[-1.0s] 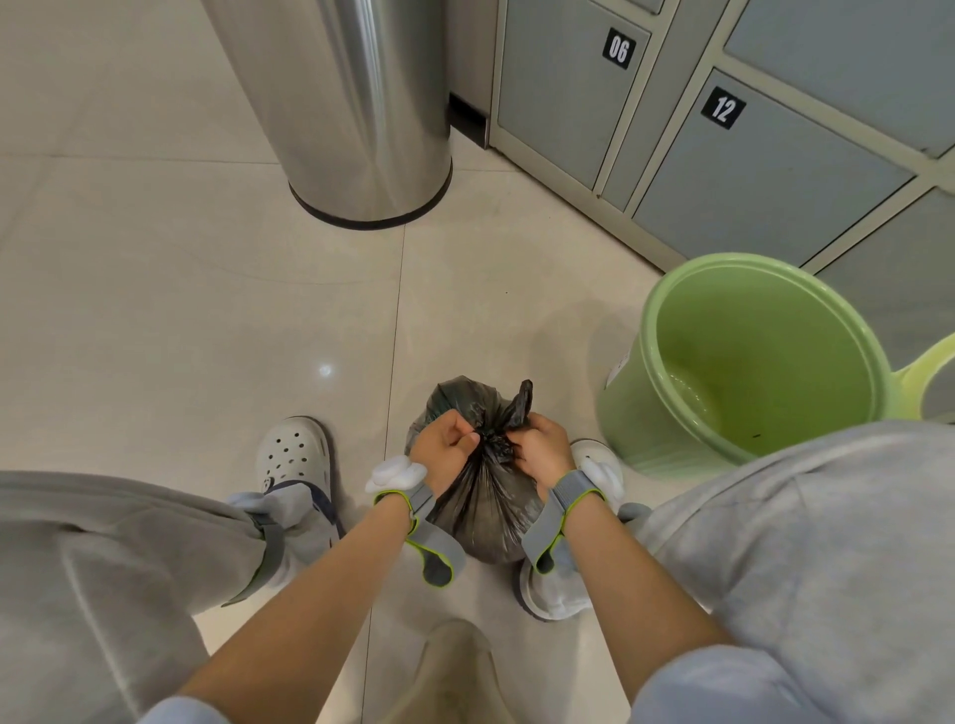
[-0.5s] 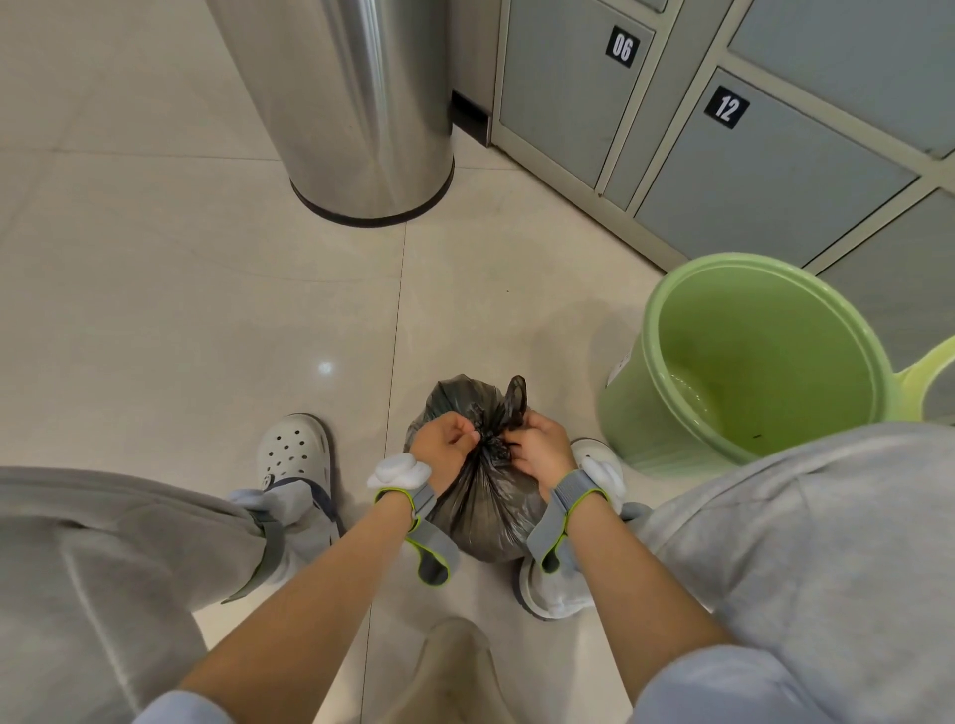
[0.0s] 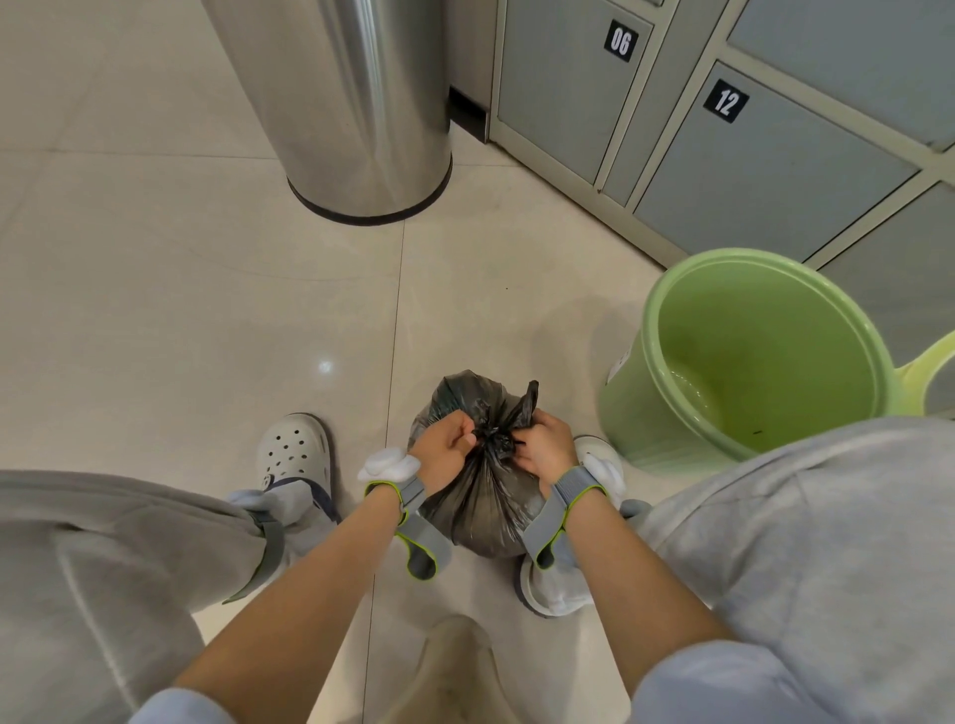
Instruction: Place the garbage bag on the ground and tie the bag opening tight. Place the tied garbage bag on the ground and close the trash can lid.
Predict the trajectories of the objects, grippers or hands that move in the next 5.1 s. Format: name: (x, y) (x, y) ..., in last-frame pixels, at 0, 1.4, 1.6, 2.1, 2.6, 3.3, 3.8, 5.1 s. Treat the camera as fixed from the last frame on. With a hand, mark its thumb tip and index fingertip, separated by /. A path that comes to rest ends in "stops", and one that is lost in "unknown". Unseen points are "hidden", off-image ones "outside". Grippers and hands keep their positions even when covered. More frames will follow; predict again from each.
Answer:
black garbage bag: (480, 467) (482, 360) (490, 297) (496, 192) (497, 196) (488, 189) stops
yellow-green trash can ring lid: (928, 364) (928, 364) (928, 364) (928, 364) (928, 364) (928, 364) (928, 364) outside
left hand: (469, 436)/(466, 441) (463, 312)/(463, 308) (473, 236)/(474, 230) (485, 153)/(485, 147) (487, 162)/(490, 162) (862, 24)/outside outside outside
right hand: (514, 439)/(506, 421) (514, 310)/(507, 297) (521, 233)/(515, 220) (522, 157)/(522, 143) (514, 168)/(517, 166) outside outside outside

